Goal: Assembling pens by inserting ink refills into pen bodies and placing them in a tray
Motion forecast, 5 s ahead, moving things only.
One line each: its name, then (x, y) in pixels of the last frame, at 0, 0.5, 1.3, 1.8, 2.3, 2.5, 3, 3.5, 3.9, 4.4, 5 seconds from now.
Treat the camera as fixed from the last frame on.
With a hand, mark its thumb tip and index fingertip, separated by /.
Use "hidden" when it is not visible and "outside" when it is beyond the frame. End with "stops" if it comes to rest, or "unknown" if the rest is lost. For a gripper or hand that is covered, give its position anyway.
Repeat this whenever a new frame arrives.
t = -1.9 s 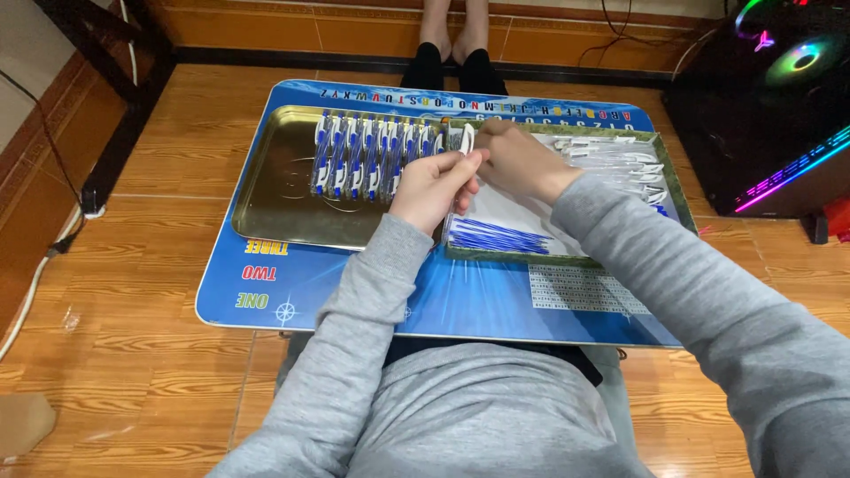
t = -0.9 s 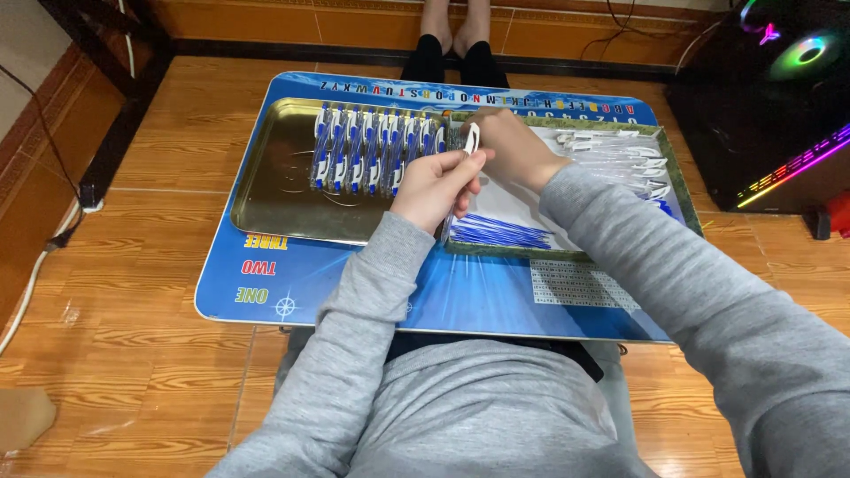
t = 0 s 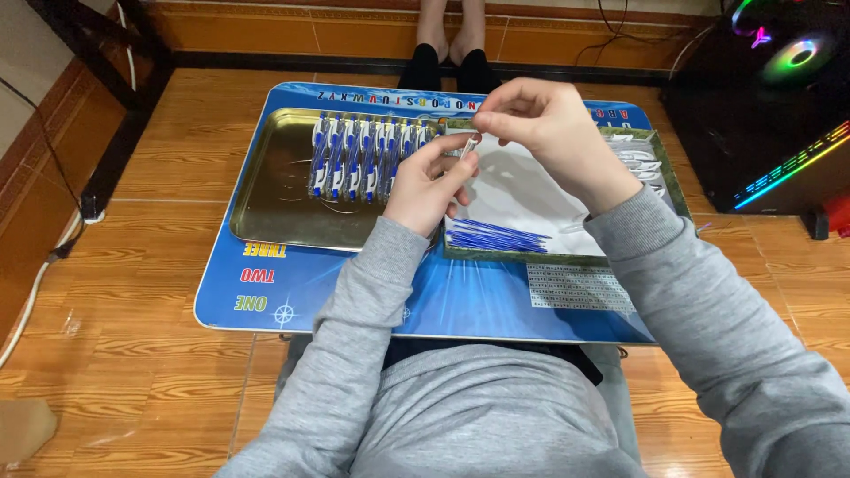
clear pen barrel with white clip: (467, 150) (463, 153) (462, 154) (452, 162) (455, 172) (456, 173) (459, 178) (471, 179) (468, 177) (463, 166) (472, 169)
blue ink refill: hidden hidden hidden (501, 230) (518, 159) (516, 167) (540, 140) (543, 113) (551, 108) (475, 158) hidden
left hand: (472, 160)/(472, 140) (472, 165)/(470, 139) (473, 161)/(469, 141) (467, 159)/(464, 149) (481, 166)/(485, 158) (483, 167)/(483, 162) (490, 174)/(489, 168) (499, 173)/(502, 168) (494, 166)/(501, 170) (489, 158)/(490, 155) (499, 165)/(502, 160)
right hand: (482, 122)/(481, 117) (486, 129)/(484, 124) (487, 234)/(485, 226) (490, 224)/(495, 217) (528, 165)/(511, 154) (524, 175)/(507, 163) (529, 124)/(520, 99) (560, 96)/(576, 65) (571, 95)/(592, 64) (517, 171)/(514, 128) (631, 246)/(626, 242)

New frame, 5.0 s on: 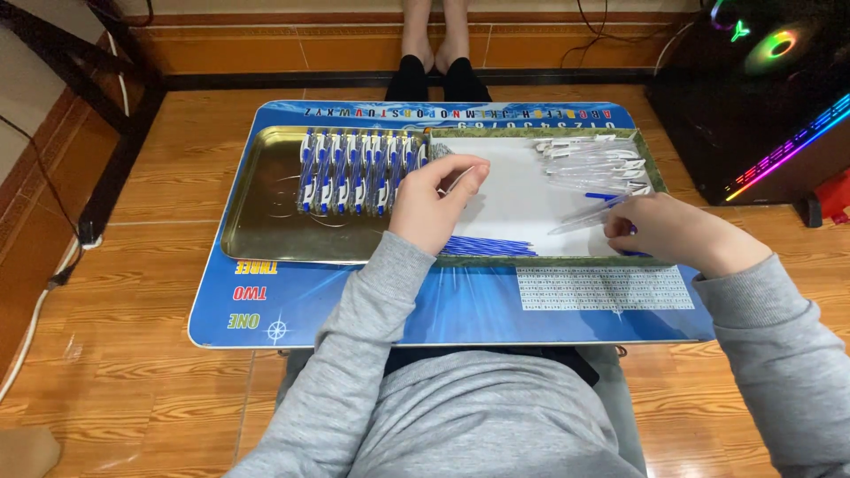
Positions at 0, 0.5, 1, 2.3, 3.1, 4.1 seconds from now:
clear pen barrel with white clip: (456, 179) (457, 179) (458, 185) (454, 188) (428, 143) (415, 130)
blue pen plunger: hidden hidden (615, 206) (515, 163) (483, 134) (454, 139)
left hand: (482, 174)/(485, 168) (483, 177)/(482, 173) (486, 183)/(490, 169) (493, 181)/(495, 166) (460, 153)/(465, 139) (449, 155)/(450, 151)
right hand: (619, 247)/(615, 243) (635, 235)/(633, 234) (624, 212)/(620, 213) (540, 139)/(530, 131) (508, 112)/(501, 118) (461, 132)/(464, 124)

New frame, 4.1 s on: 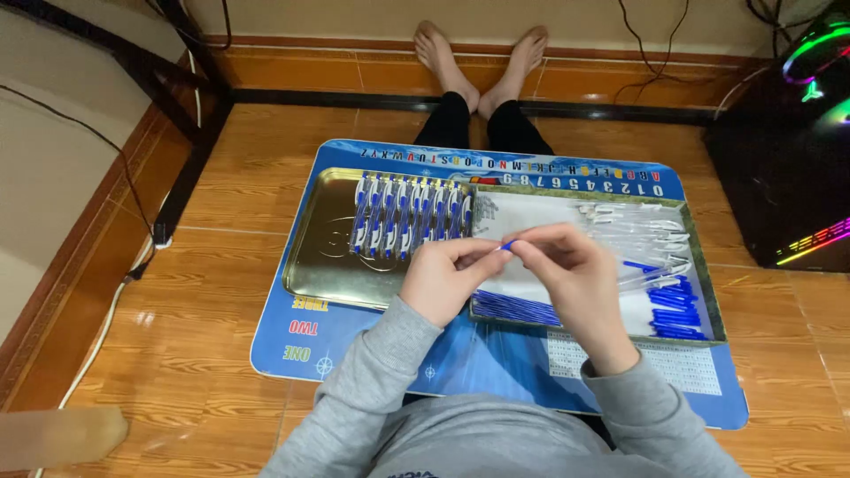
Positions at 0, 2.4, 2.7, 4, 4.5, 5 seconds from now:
clear pen barrel with white clip: (475, 258) (318, 285) stops

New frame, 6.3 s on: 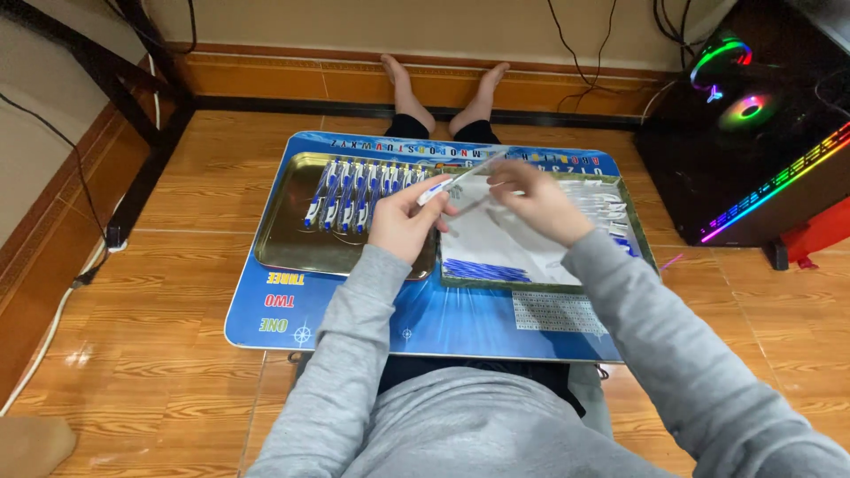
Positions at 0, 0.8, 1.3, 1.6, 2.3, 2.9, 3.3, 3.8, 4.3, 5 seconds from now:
clear pen barrel with white clip: (449, 185) (423, 211) (423, 221) (423, 220) (445, 209) (446, 220) (469, 228) (467, 232) (477, 234) (457, 223)
small metal spring: hidden hidden hidden hidden (469, 187) (510, 208) (504, 223) (497, 223) (495, 222) hidden
left hand: (446, 197)/(447, 175) (431, 186)/(438, 188) (428, 191)/(436, 193) (430, 193)/(437, 195) (451, 208)/(454, 201) (470, 214)/(470, 206) (484, 226)/(488, 220) (483, 235)/(486, 228) (488, 231)/(493, 224) (469, 218)/(474, 209)
right hand: (496, 194)/(492, 169) (463, 214)/(458, 200) (470, 205)/(467, 198) (471, 196)/(466, 193) (477, 187)/(473, 190) (519, 209)/(512, 202) (518, 231)/(511, 222) (509, 227)/(501, 222) (509, 221)/(501, 214) (513, 278)/(514, 272)

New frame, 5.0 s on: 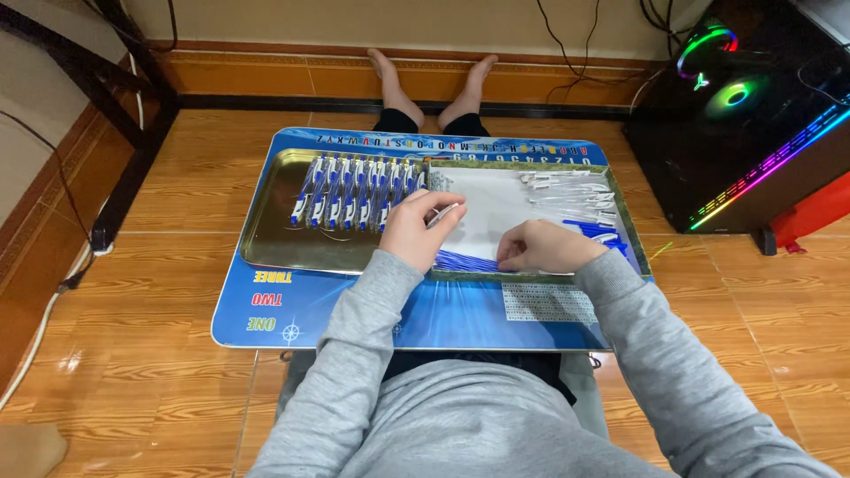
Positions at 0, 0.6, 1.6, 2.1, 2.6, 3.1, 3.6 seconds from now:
blue ink refill: (483, 264) (502, 220) (518, 170) hidden hidden hidden hidden
blue pen plunger: hidden hidden hidden hidden (595, 262) (530, 219) (483, 192)
right hand: (504, 271)/(505, 266) (516, 228)/(505, 221) (483, 201)/(481, 198) (583, 252)/(586, 243) (595, 269)/(597, 265) (541, 204)/(542, 196) (500, 178)/(503, 174)

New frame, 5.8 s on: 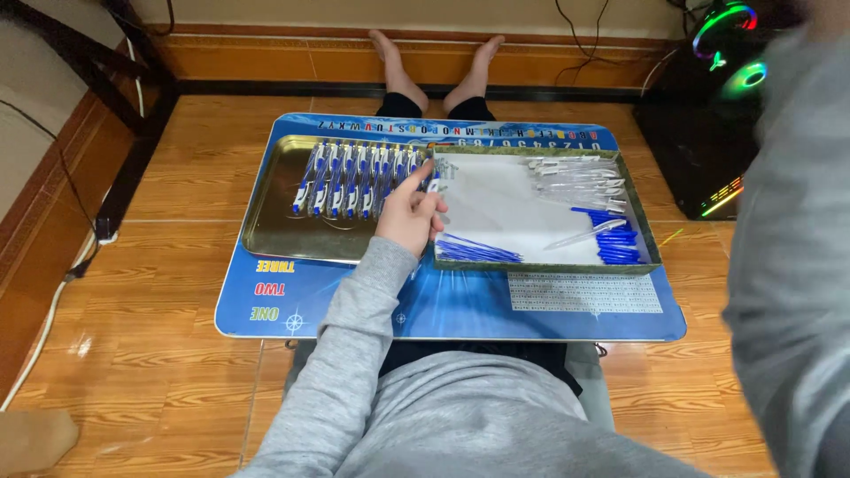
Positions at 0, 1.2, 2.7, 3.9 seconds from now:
clear pen barrel with white clip: (434, 189) (306, 187) (308, 196) (308, 196)
clear pen barrel with white clip: (586, 235) (586, 235) (496, 173) (447, 199)
left hand: (433, 193)/(430, 165) (301, 172)/(303, 171) (471, 192)/(476, 179) (430, 178)/(428, 173)
right hand: outside (591, 211)/(588, 203) (501, 174)/(501, 161) (470, 188)/(456, 177)

